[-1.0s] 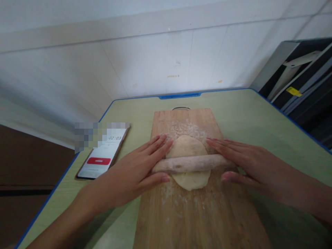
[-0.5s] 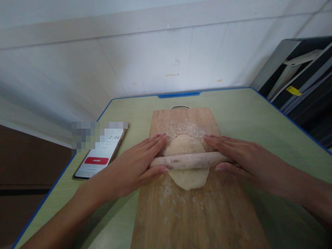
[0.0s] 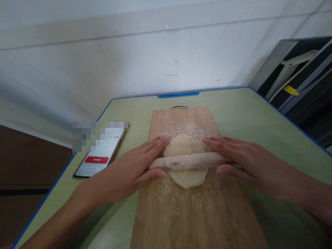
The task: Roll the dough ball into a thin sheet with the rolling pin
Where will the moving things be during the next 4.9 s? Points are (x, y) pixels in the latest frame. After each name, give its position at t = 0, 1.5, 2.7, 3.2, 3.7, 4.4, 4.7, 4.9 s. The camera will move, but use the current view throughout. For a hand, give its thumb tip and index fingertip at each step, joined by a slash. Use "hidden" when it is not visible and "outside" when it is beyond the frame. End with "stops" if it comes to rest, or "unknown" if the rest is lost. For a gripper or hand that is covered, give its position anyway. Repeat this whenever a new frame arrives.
wooden rolling pin: (187, 161) (186, 162) (186, 162) (185, 157) (184, 152) (185, 156) (186, 158) (185, 151)
left hand: (165, 175)/(166, 141) (167, 179)/(170, 143) (170, 160)/(168, 134) (167, 146)/(165, 129) (166, 141)/(164, 127) (166, 144)/(165, 130) stops
right hand: (215, 169)/(203, 145) (215, 167)/(204, 143) (214, 162)/(203, 137) (214, 162)/(203, 137) (212, 152)/(199, 134) (213, 159)/(201, 138) (214, 156)/(199, 136) (211, 144)/(197, 129)

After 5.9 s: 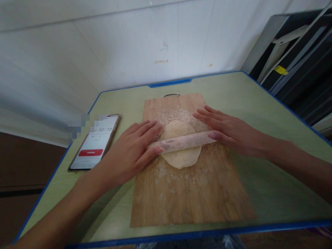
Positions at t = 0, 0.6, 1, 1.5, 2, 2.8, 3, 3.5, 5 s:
left hand: (165, 142)/(163, 127) (166, 139)/(165, 126) (166, 137)/(163, 120) (166, 137)/(163, 120) (162, 130)/(162, 117) (162, 128)/(161, 112) (161, 126)/(160, 111) (159, 133)/(158, 117) (153, 139)/(149, 120)
right hand: (203, 129)/(190, 113) (201, 124)/(189, 110) (202, 124)/(190, 111) (204, 126)/(191, 112) (206, 135)/(192, 117) (205, 145)/(191, 122) (203, 144)/(190, 121) (200, 139)/(187, 118) (190, 137)/(183, 115)

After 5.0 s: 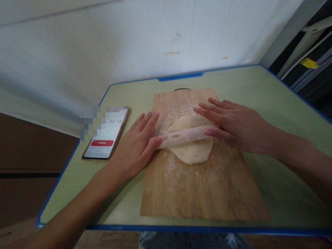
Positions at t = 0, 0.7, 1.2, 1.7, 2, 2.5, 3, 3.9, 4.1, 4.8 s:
wooden rolling pin: (187, 136) (186, 134) (185, 132) (183, 131) (184, 131) (183, 130) (183, 130) (185, 139) (183, 131) (181, 129)
left hand: (163, 132)/(158, 113) (161, 133)/(157, 113) (163, 116)/(161, 105) (161, 122)/(163, 112) (163, 119)/(168, 105) (165, 117)/(169, 104) (164, 115)/(168, 105) (167, 120)/(169, 109) (167, 118)/(168, 108) (172, 115)/(169, 105)
right hand: (202, 132)/(193, 110) (202, 131)/(192, 110) (204, 137)/(193, 114) (203, 135)/(194, 114) (200, 131)/(192, 111) (200, 127)/(191, 108) (200, 123)/(195, 105) (202, 136)/(199, 114) (204, 133)/(200, 114) (200, 128)/(197, 110)

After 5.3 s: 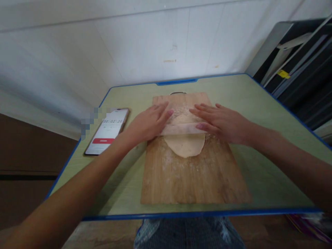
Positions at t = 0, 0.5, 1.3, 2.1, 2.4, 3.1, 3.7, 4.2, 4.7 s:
wooden rolling pin: (178, 129) (182, 136) (182, 140) (182, 140) (182, 148) (186, 158) (182, 144) (177, 113) (177, 120)
left hand: (169, 111)/(167, 104) (171, 126)/(171, 116) (175, 131)/(169, 118) (179, 145)/(166, 122) (182, 168)/(166, 131) (183, 196)/(170, 148) (174, 165)/(182, 155) (200, 166)/(197, 173) (183, 146)/(185, 153)
right hand: (194, 124)/(189, 111) (197, 129)/(193, 114) (197, 138)/(201, 114) (204, 151)/(206, 122) (209, 168)/(210, 137) (221, 184)/(215, 151) (215, 153)/(214, 144) (214, 133)/(215, 132) (212, 134)/(214, 134)

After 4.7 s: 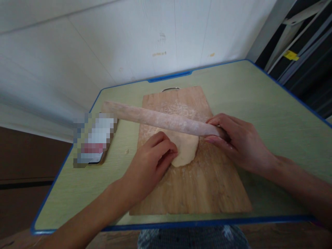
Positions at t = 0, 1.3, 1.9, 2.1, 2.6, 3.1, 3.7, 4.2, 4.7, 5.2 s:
wooden rolling pin: (166, 121) (167, 125) (172, 132) (171, 133) (170, 142) (173, 137) (171, 137) (168, 137) (171, 136) (171, 139)
left hand: (174, 151)/(176, 158) (186, 181)/(174, 157) (160, 130)/(163, 128) (150, 113)/(156, 107) (149, 113)/(154, 109) (125, 154)/(126, 159) (137, 160)/(143, 162) (181, 166)/(190, 159) (170, 151)/(178, 120) (168, 131)/(167, 116)
right hand: (204, 136)/(208, 135) (202, 138)/(207, 136) (201, 145)/(196, 128) (196, 127)/(189, 117) (193, 130)/(186, 113) (198, 129)/(191, 114) (196, 129)/(188, 115) (193, 129)/(184, 121) (195, 131)/(185, 120) (198, 140)/(189, 124)

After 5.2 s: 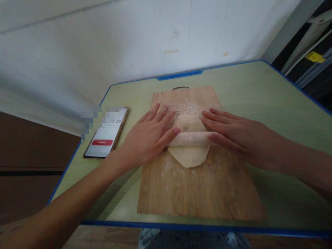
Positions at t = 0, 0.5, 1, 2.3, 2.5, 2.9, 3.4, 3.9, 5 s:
wooden rolling pin: (181, 139) (183, 149) (182, 152) (182, 151) (180, 146) (181, 147) (180, 156) (179, 146) (177, 154)
flattened piece of dough: (189, 141) (189, 149) (188, 150) (188, 149) (186, 149) (187, 148) (187, 151) (186, 148) (187, 148)
left hand: (179, 131)/(176, 116) (179, 133)/(176, 117) (180, 141)/(176, 120) (178, 145)/(170, 122) (177, 143)/(169, 122) (178, 142)/(168, 122) (180, 153)/(168, 125) (178, 151)/(166, 125) (161, 123)/(164, 114)
right hand: (210, 142)/(199, 125) (207, 150)/(200, 119) (212, 159)/(204, 125) (207, 161)/(208, 128) (207, 162)/(210, 127) (205, 165)/(210, 130) (205, 169)/(210, 132) (207, 167)/(210, 132) (206, 133)/(199, 115)

